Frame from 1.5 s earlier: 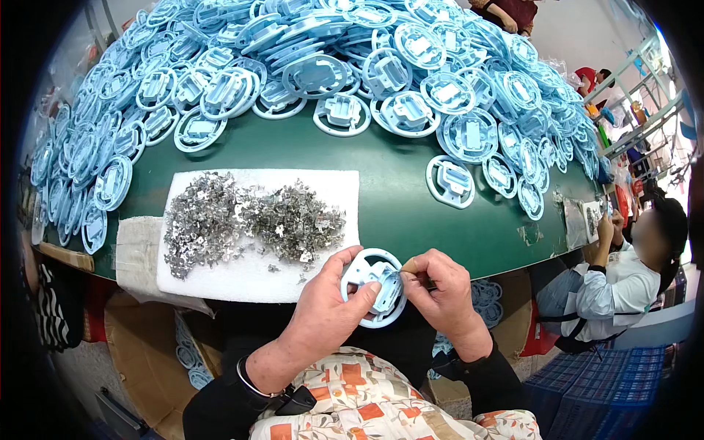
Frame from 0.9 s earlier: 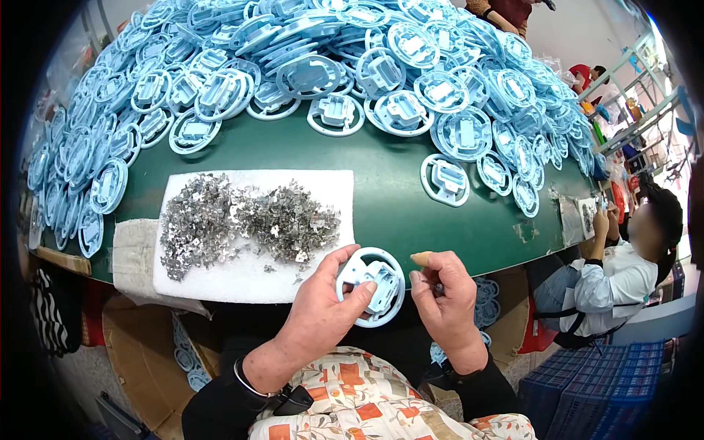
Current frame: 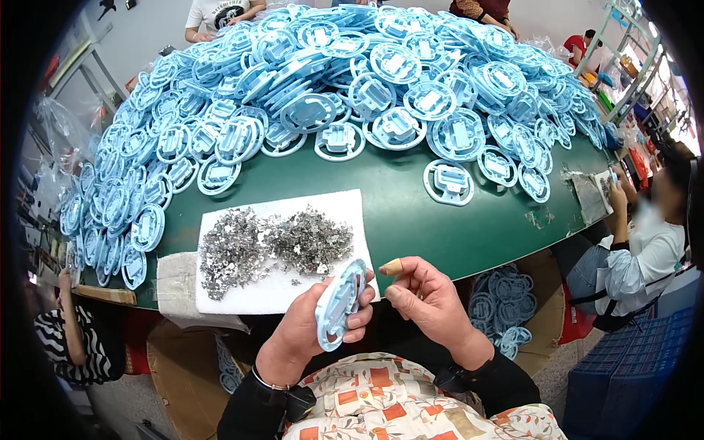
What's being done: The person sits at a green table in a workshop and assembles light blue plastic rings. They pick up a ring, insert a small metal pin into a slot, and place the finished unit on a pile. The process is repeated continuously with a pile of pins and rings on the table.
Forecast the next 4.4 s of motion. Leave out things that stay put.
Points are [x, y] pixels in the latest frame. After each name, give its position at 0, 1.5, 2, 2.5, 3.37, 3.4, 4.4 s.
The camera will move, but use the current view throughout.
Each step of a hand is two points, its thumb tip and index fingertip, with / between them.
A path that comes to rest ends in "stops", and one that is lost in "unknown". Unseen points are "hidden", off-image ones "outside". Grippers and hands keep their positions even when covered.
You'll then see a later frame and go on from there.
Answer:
light blue plastic ring: [341, 305] [290, 351] [293, 347] [311, 329] [318, 318] [318, 318] [313, 323]
thin metal pick tool: [400, 279] [247, 291] [263, 286] [335, 301] [344, 290] [343, 289] [333, 323]
left hand: [333, 277]/[371, 274] [278, 342]/[291, 321] [272, 322]/[290, 312] [296, 307]/[312, 292] [301, 295]/[314, 285] stops
right hand: [390, 288]/[382, 272] [260, 289]/[252, 281] [262, 290]/[265, 283] [313, 319]/[318, 310] [324, 299]/[330, 293] [323, 299]/[329, 293] [332, 330]/[307, 297]

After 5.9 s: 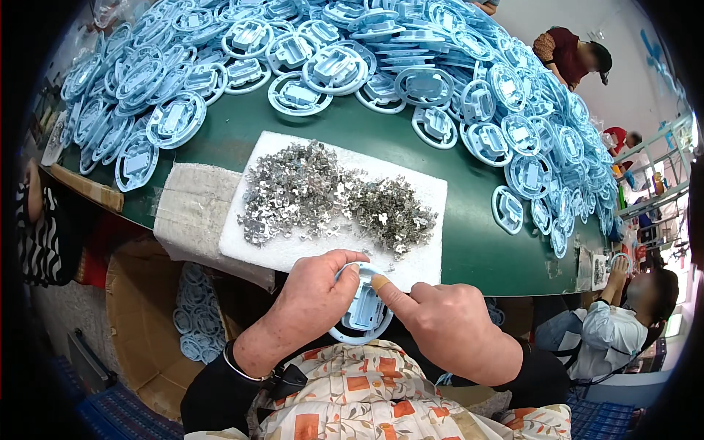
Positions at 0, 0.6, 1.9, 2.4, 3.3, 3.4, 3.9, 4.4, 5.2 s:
light blue plastic ring: [361, 304] [361, 302] [364, 300] [366, 348] [376, 307] [388, 322] [380, 333] [372, 337] [353, 311]
thin metal pick tool: hidden hidden [434, 276] [431, 284] [432, 281] [424, 281] [422, 312] [463, 241] [405, 157]
left hand: [354, 268]/[362, 263] [356, 267]/[365, 260] [374, 294]/[401, 269] [372, 332]/[390, 310] [351, 310]/[354, 269] [366, 317]/[366, 277] [391, 330]/[381, 315] [370, 322]/[383, 315] [346, 280]/[357, 277]
right hand: [410, 313]/[382, 280] [419, 311]/[380, 277] [426, 288]/[419, 273] [404, 310]/[403, 284] [409, 294]/[398, 292] [408, 305]/[397, 299] [408, 328]/[404, 323] [452, 249]/[453, 239] [406, 173]/[404, 167]

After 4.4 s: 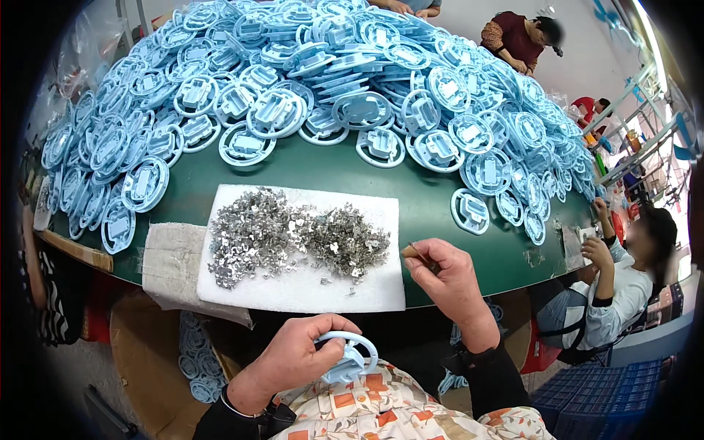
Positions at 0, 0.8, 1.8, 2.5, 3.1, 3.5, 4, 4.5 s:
light blue plastic ring: [345, 357] [320, 337] [320, 337] [309, 327] [314, 316] [327, 313] [335, 326] [346, 332]
thin metal pick tool: [419, 254] [348, 185] [292, 201] [293, 197] [334, 248] [374, 294] [346, 315] [359, 300]
small metal pin: hidden hidden hidden [292, 227] [310, 266] [352, 297] hidden hidden
left hand: [339, 345]/[353, 337] [308, 310]/[319, 306] [311, 307]/[323, 306] [292, 285]/[308, 286] [305, 272]/[312, 276] [314, 286]/[324, 271] [331, 297]/[338, 284] [338, 304]/[347, 289]
right hand: [409, 263]/[409, 254] [351, 201]/[350, 195] [282, 216]/[284, 214] [300, 229]/[296, 222] [324, 271]/[325, 265] [362, 302]/[361, 293] [363, 316]/[368, 306] [357, 314]/[355, 290]

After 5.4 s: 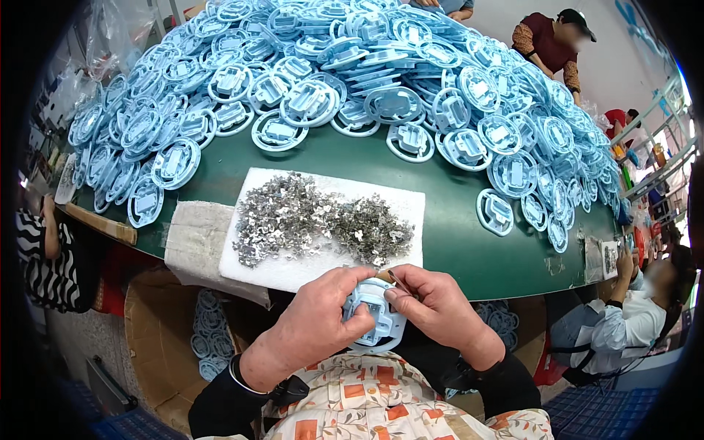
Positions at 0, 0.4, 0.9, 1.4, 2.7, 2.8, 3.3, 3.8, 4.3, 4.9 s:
light blue plastic ring: [374, 316] [379, 319] [327, 294] [374, 294] hidden hidden hidden hidden hidden hidden
light blue plastic ring: [410, 141] [410, 141] [410, 141] [410, 141] [409, 142] [405, 142] [409, 152] [365, 315] [341, 329] [329, 323]
thin metal pick tool: [401, 284] [405, 279] [375, 304] hidden hidden hidden hidden hidden [350, 172] [323, 169]
left hand: [361, 307]/[371, 272] [362, 310]/[373, 272] [321, 274]/[362, 271] [347, 285]/[358, 264] [201, 326]/[201, 327] [206, 326]/[206, 327] [270, 334]/[270, 332] [344, 292]/[360, 280] [330, 307]/[346, 304] [322, 299]/[335, 299]
right hand: [389, 297]/[382, 288] [391, 294]/[379, 286] [364, 309]/[353, 276] [390, 330]/[390, 300] [417, 159]/[428, 142] [410, 155]/[423, 134] [411, 162]/[423, 139] [387, 339]/[378, 288] [354, 190]/[353, 182] [331, 183]/[332, 178]

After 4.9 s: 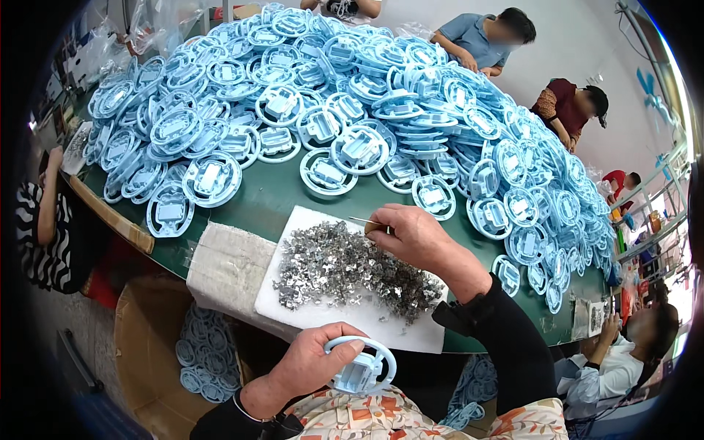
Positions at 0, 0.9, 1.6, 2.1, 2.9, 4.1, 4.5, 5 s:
light blue plastic ring: [361, 366] [390, 353] [418, 354] [422, 361] [412, 363] [406, 359] [406, 359] [425, 372]
thin metal pick tool: [368, 221] [408, 323] [453, 338] [442, 342] [425, 348] hidden hidden [433, 337]
left hand: [359, 345]/[367, 344] [363, 321]/[375, 312] [394, 342]/[395, 309] [396, 346]/[388, 333] [392, 349]/[392, 324] [396, 355]/[390, 325] [394, 356]/[391, 327] [406, 365]/[408, 333]
right hand: [374, 236]/[375, 231] [394, 334]/[394, 324] [434, 354]/[432, 352] [431, 349]/[433, 342] [426, 353]/[426, 344] [426, 363]/[413, 344] [430, 362]/[414, 347] [430, 351]/[419, 337]

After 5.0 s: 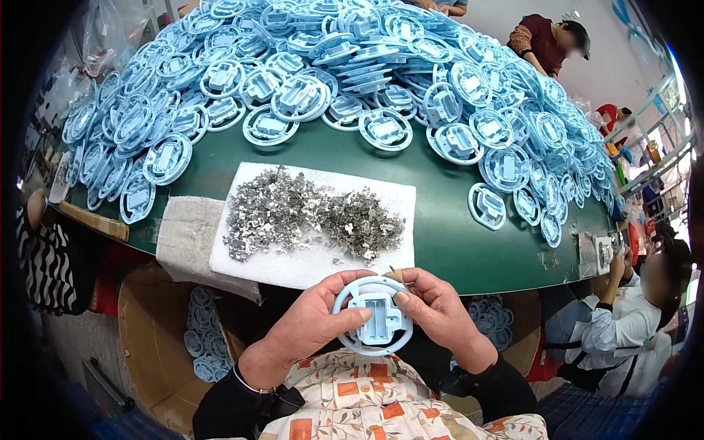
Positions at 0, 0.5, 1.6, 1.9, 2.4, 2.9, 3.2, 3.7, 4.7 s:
light blue plastic ring: [373, 316] [338, 299] [339, 323] [338, 337] [365, 327] [359, 300] [354, 296] [355, 296] [315, 291]
thin metal pick tool: [398, 278] [419, 279] [384, 296] [362, 293] [402, 289] [424, 302] [401, 288] [409, 280] [394, 280]
left hand: [368, 313]/[372, 277] [331, 277]/[364, 271] [334, 308]/[344, 305] [334, 297]/[348, 304] [380, 294]/[378, 296] [351, 274]/[362, 258] [347, 269]/[356, 251] [348, 269]/[358, 252] [305, 265]/[342, 257]
right hand: [395, 294]/[384, 280] [405, 292]/[390, 271] [377, 299]/[375, 286] [372, 287]/[373, 278] [393, 296]/[395, 291] [405, 301]/[412, 298] [391, 297]/[398, 293] [393, 287]/[401, 276] [369, 293]/[356, 283]

